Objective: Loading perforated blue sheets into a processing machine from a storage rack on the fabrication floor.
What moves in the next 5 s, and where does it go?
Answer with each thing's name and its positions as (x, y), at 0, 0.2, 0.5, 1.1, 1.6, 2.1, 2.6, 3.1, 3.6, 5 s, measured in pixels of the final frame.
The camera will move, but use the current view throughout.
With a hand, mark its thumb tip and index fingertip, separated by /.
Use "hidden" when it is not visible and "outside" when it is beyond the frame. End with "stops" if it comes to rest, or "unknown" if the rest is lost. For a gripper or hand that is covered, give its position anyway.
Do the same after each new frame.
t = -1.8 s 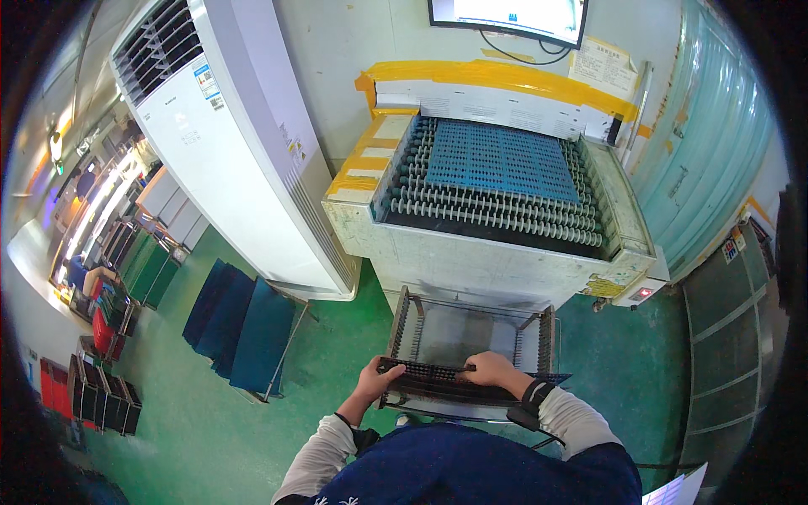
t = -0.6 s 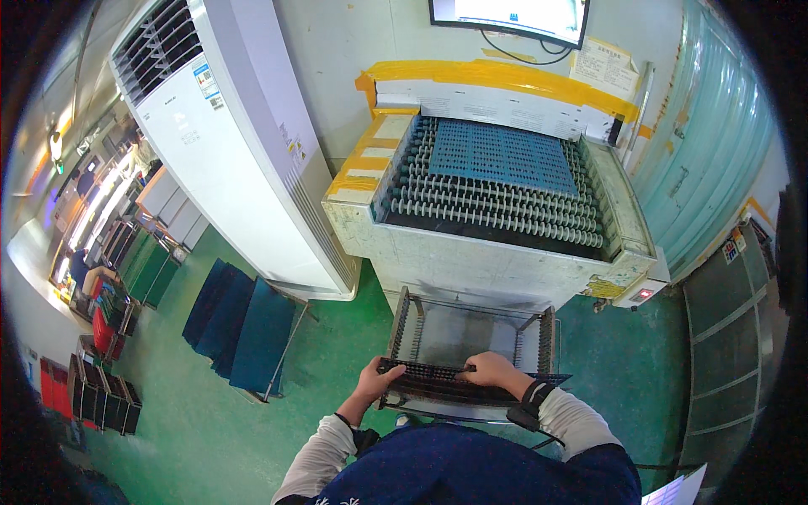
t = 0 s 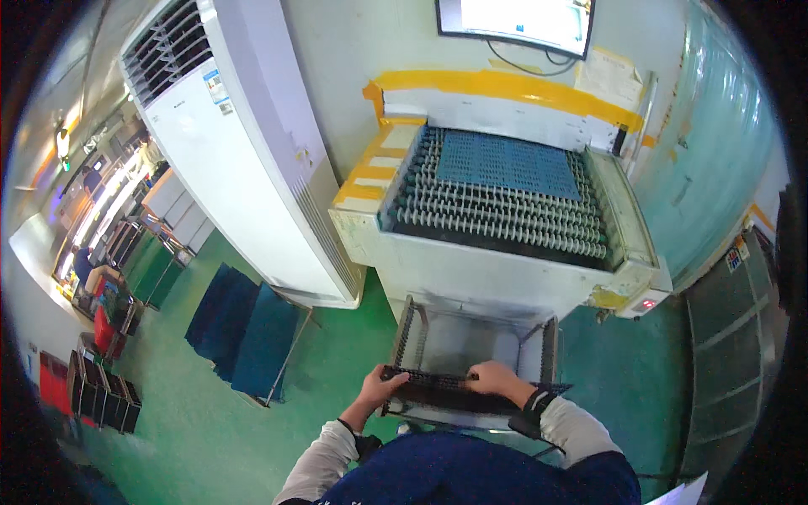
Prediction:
perforated blue sheet: hidden hidden hidden hidden hidden (435, 382) (509, 258) (509, 238) (502, 230) (506, 213)
left hand: (407, 376)/(394, 372) (406, 376)/(394, 371) (408, 376)/(394, 369) (406, 375)/(392, 368) (404, 381)/(392, 375) (406, 379)/(379, 359) (401, 378)/(382, 364) (405, 380)/(389, 369) stops
right hand: (462, 386)/(472, 378) (465, 384)/(471, 377) (465, 385)/(472, 378) (462, 386)/(470, 378) (471, 389)/(472, 385) (481, 374)/(488, 367) (589, 257)/(588, 250) (547, 272)/(545, 271) (514, 276)/(510, 282) (511, 256)/(501, 262)

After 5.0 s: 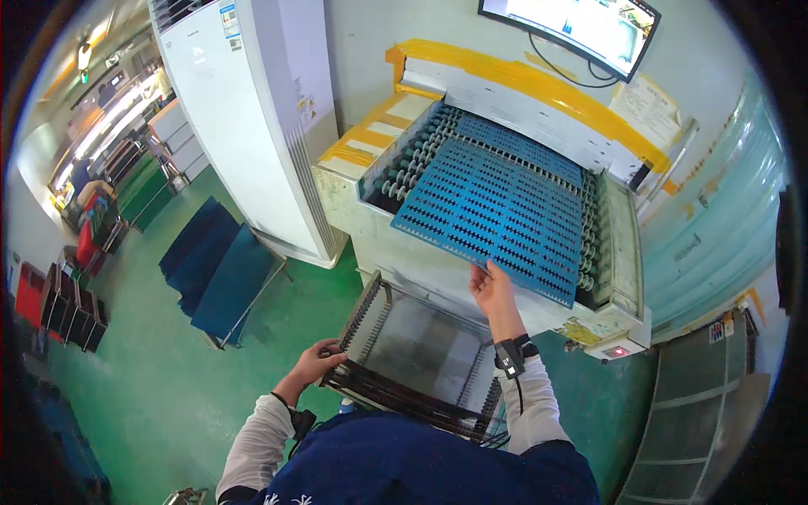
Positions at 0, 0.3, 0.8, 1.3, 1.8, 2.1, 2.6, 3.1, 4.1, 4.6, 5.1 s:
perforated blue sheet: (495, 215) (499, 210) (457, 204) stops
left hand: (344, 357)/(336, 342) (344, 357)/(336, 342) (346, 356)/(337, 340) (352, 353)/(342, 338) (357, 356)/(346, 337) stops
right hand: (491, 259)/(479, 263) (491, 260)/(478, 265) (408, 376)/(405, 373) (407, 385)/(411, 378) (416, 383)/(421, 379) (416, 386)/(421, 380) stops

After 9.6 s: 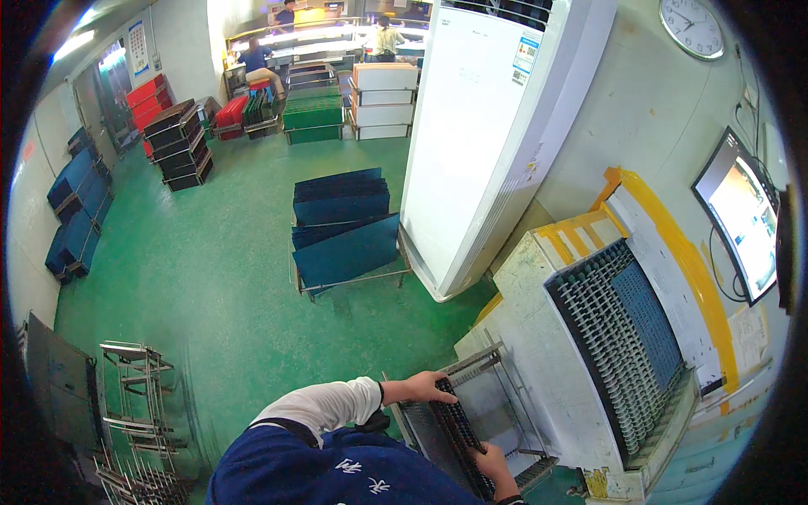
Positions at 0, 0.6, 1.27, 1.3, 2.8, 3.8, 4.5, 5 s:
perforated blue sheet: hidden hidden hidden hidden (628, 375) (627, 363) (629, 359) (632, 348)
left hand: (454, 401)/(447, 384) (453, 402)/(448, 382) (449, 405)/(445, 377) (449, 406)/(445, 376) (445, 403)/(436, 372) (440, 393)/(435, 377) stops
right hand: (468, 450)/(473, 450) (469, 451)/(475, 449) (469, 455)/(475, 450) (468, 456)/(474, 450) (610, 445)/(612, 438) (598, 397)/(583, 399) (596, 396)/(585, 394) (525, 411)/(515, 414)

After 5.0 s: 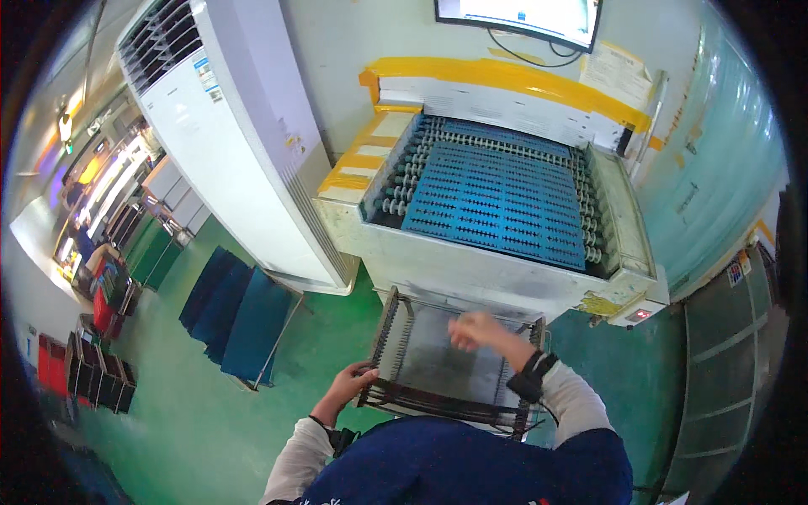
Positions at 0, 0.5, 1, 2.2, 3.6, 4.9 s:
left hand: (375, 372)/(368, 365) (384, 371)/(373, 369) (389, 366)/(383, 366) stops
right hand: (454, 325)/(453, 332) (446, 401)/(450, 397) (452, 394)/(456, 390) stops

